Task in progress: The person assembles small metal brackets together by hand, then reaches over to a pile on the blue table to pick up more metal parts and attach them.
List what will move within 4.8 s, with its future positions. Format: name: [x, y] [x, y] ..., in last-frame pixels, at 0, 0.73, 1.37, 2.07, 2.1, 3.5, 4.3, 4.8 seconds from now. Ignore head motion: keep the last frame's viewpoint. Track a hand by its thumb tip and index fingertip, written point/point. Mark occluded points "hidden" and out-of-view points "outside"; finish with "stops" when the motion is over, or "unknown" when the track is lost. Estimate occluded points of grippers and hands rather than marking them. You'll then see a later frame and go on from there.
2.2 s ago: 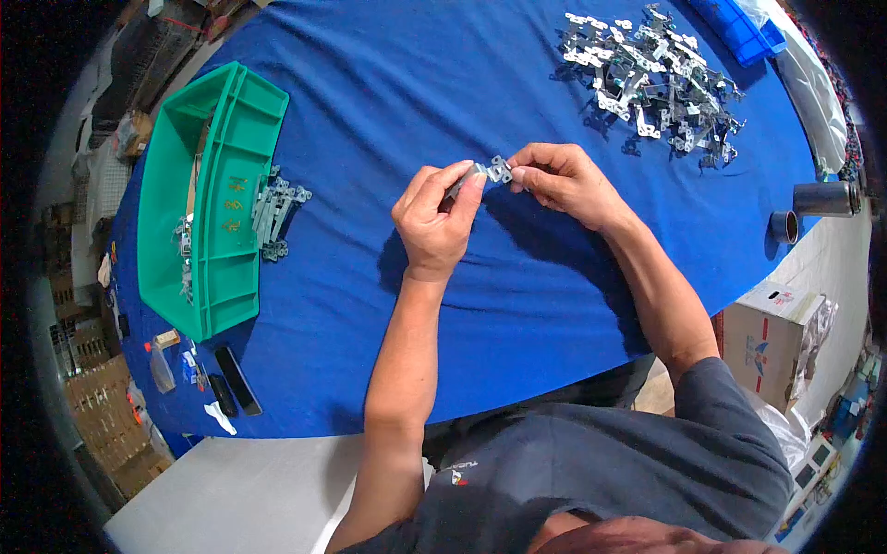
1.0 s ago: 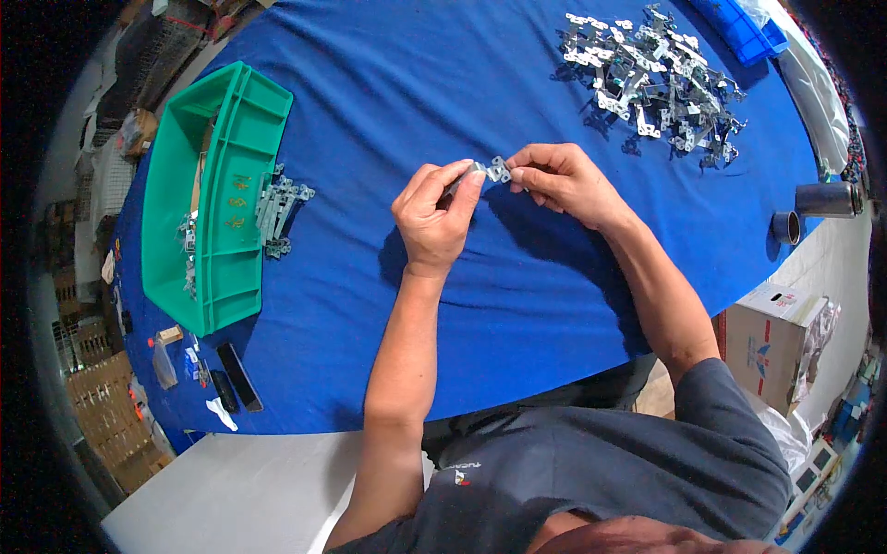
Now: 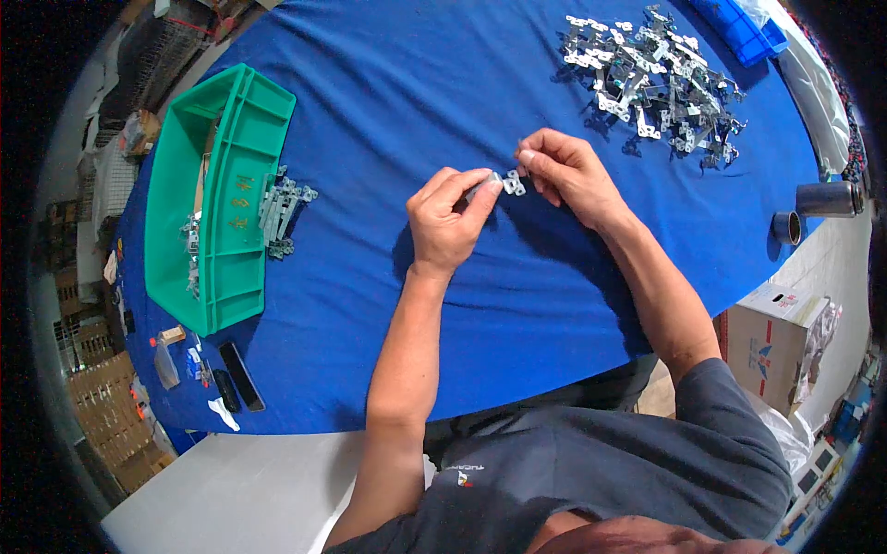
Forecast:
left hand: [493, 183]/[490, 174] [492, 181]/[489, 172] [481, 175]/[475, 167] [496, 185]/[493, 176] [497, 187]/[494, 178] [483, 177]/[481, 167] stops
right hand: [524, 151]/[515, 159] [516, 163]/[506, 169] [511, 173]/[504, 179] [514, 169]/[505, 174] [514, 167]/[507, 174] [512, 173]/[506, 178] [517, 165]/[508, 170] [514, 177]/[506, 180]

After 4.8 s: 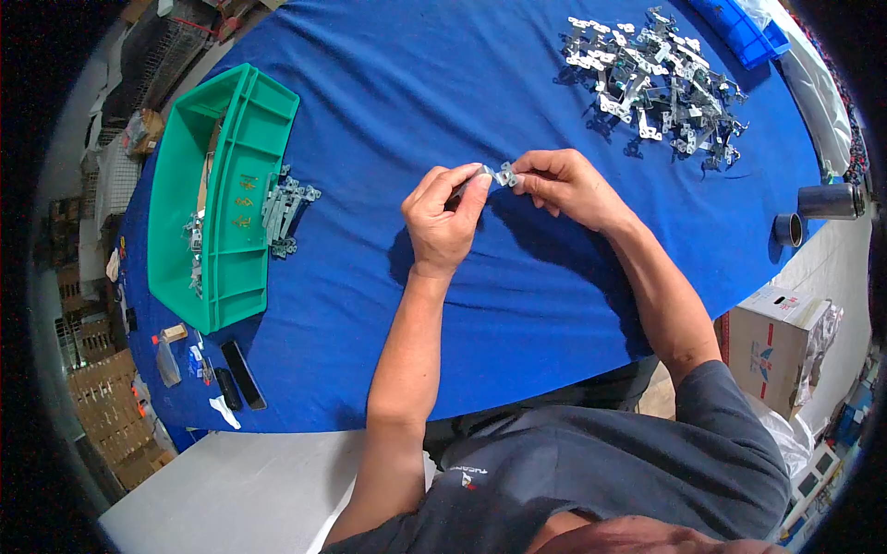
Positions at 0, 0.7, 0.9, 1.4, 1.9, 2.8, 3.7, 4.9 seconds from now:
small metal hinged bracket: [498, 175] [509, 184] [512, 187] [501, 177] [512, 188] [507, 183] [487, 155] [495, 159]
left hand: [484, 175]/[478, 167] [497, 184]/[495, 176] [497, 185]/[495, 176] [487, 176]/[483, 169] [499, 187]/[496, 178] [494, 182]/[492, 173] [479, 170]/[469, 153] [486, 177]/[477, 157]
right hand: [516, 178]/[508, 181] [516, 169]/[503, 170] [522, 158]/[515, 167] [516, 172]/[507, 178] [519, 162]/[507, 167] [517, 167]/[504, 171] [519, 167]/[510, 171] [527, 148]/[522, 154]

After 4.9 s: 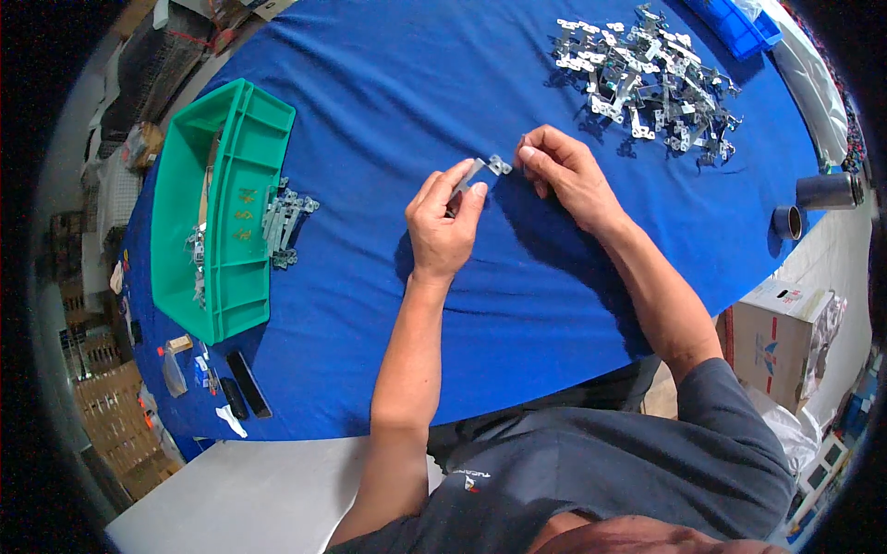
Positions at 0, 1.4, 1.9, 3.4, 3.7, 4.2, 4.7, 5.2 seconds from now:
right hand: [520, 153]/[514, 159] [507, 173]/[504, 167] [514, 169]/[507, 173] [510, 175]/[505, 178] [510, 171]/[506, 167] [511, 172]/[506, 178] [512, 174]/[509, 177] [517, 160]/[517, 162]

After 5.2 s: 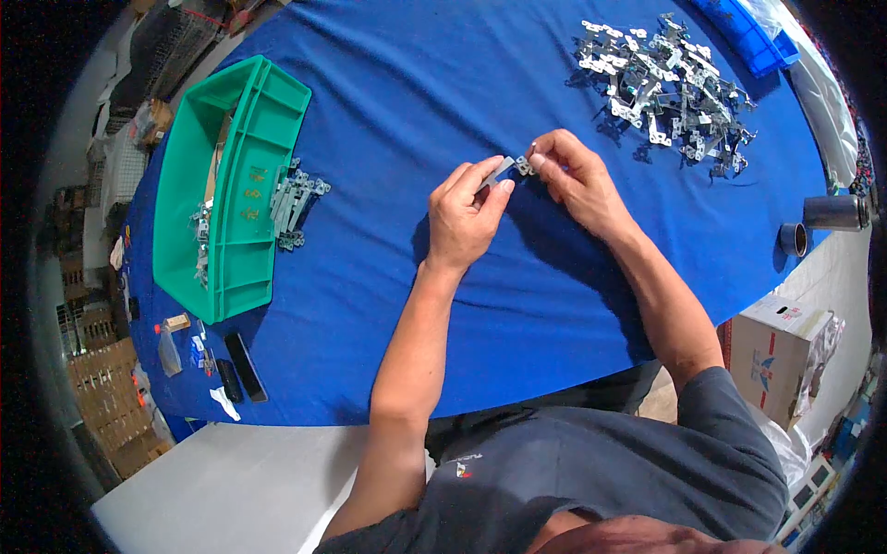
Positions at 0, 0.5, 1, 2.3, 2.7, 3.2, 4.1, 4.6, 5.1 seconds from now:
left hand: [507, 180]/[499, 159] [492, 169]/[483, 152] [500, 175]/[492, 155] [505, 179]/[498, 157] [497, 174]/[487, 153] [499, 174]/[490, 154] [496, 171]/[486, 152] [509, 181]/[503, 159] [487, 172]/[477, 150]

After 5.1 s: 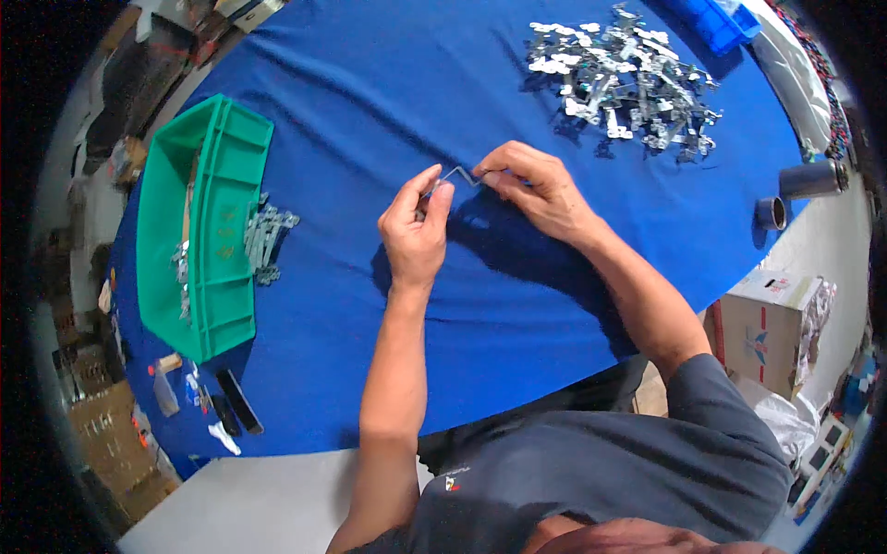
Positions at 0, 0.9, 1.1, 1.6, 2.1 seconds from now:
small metal hinged bracket: [460, 173] [453, 178] [458, 180] [474, 186] [489, 198]
left hand: [450, 186]/[438, 165] [434, 178]/[440, 161] [441, 179]/[445, 170] [460, 185]/[454, 170] [474, 197]/[470, 186]

